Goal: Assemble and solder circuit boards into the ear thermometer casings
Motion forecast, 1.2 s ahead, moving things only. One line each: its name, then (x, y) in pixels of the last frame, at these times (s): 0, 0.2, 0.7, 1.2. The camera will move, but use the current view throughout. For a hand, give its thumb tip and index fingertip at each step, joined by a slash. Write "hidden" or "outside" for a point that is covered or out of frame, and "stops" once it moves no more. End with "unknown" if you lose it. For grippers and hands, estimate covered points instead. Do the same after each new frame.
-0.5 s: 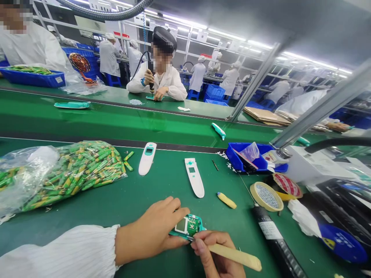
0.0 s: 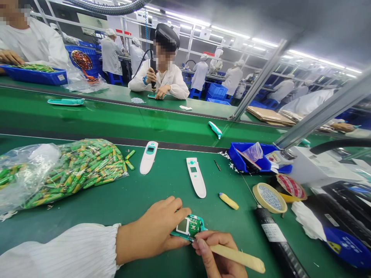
beige metal-tipped pick tool: hidden hidden (225, 254) (271, 252)

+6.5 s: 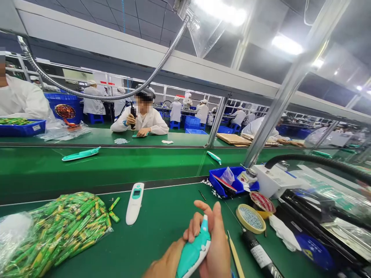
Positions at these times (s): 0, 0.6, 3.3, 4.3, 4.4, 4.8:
teal thermometer casing with circuit board: (193, 250) (183, 242) (181, 249) (182, 252) (181, 252) (172, 241)
white thermometer front cover: (201, 256) (188, 248) (186, 253) (187, 258) (186, 259) (170, 251)
right hand: (217, 201)/(198, 205) (199, 218)/(191, 210) (200, 233)/(192, 217) (194, 239)/(192, 219) (195, 237)/(191, 218) (194, 254)/(177, 230)

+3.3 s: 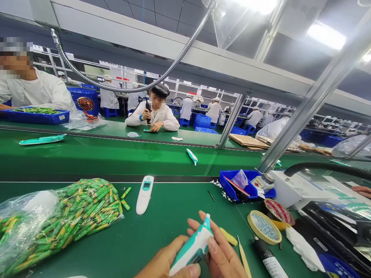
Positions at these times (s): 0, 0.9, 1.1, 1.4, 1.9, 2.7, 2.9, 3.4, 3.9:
teal thermometer casing with circuit board: (190, 246) (190, 249) (189, 249) (180, 236) (180, 235) (175, 219) (173, 218) (149, 210) (162, 219)
white thermometer front cover: (196, 251) (196, 256) (195, 256) (179, 246) (189, 228) (186, 194) (188, 208) (200, 223) (191, 232)
left hand: (202, 263)/(203, 250) (197, 272)/(193, 234) (198, 270)/(196, 234) (184, 273)/(189, 231) outside/(199, 233) (196, 238)/(189, 215) (192, 240)/(187, 213) (163, 250)/(168, 229) (165, 220)/(177, 229)
right hand: (211, 234)/(202, 216) (204, 238)/(202, 217) (205, 236)/(201, 216) (201, 252)/(186, 227) (180, 257)/(185, 225) (191, 194)/(175, 197) (181, 193)/(179, 197) (197, 212)/(207, 211) (176, 252)/(175, 245)

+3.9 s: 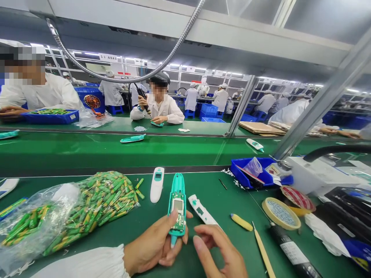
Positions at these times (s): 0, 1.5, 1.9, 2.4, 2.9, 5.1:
teal thermometer casing with circuit board: (177, 207) (180, 215) (179, 216) (178, 216) (180, 218) hidden
left hand: (180, 207)/(192, 216) (189, 229)/(193, 228) (187, 227)/(192, 232) (186, 227)/(190, 227) (188, 232)/(193, 234) unknown
right hand: (193, 236)/(191, 230) (195, 236)/(187, 234) (194, 245)/(187, 230) (191, 255)/(187, 231) (192, 246)/(185, 236) outside

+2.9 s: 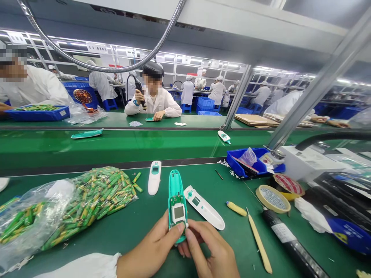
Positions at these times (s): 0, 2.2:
right hand: (189, 233)/(182, 224) outside

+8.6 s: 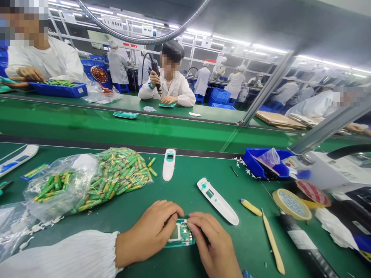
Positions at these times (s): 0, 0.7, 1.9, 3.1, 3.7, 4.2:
teal thermometer casing with circuit board: (176, 233) (175, 234) (178, 235) (176, 241) (176, 243) (173, 244)
left hand: (177, 214)/(184, 220) (183, 218)/(187, 221) (185, 220)/(187, 226) (186, 227)/(188, 232) stops
right hand: (194, 223)/(186, 224) (192, 220)/(184, 221) (193, 245)/(191, 224) (220, 251)/(218, 227) (272, 232)/(267, 216) unknown

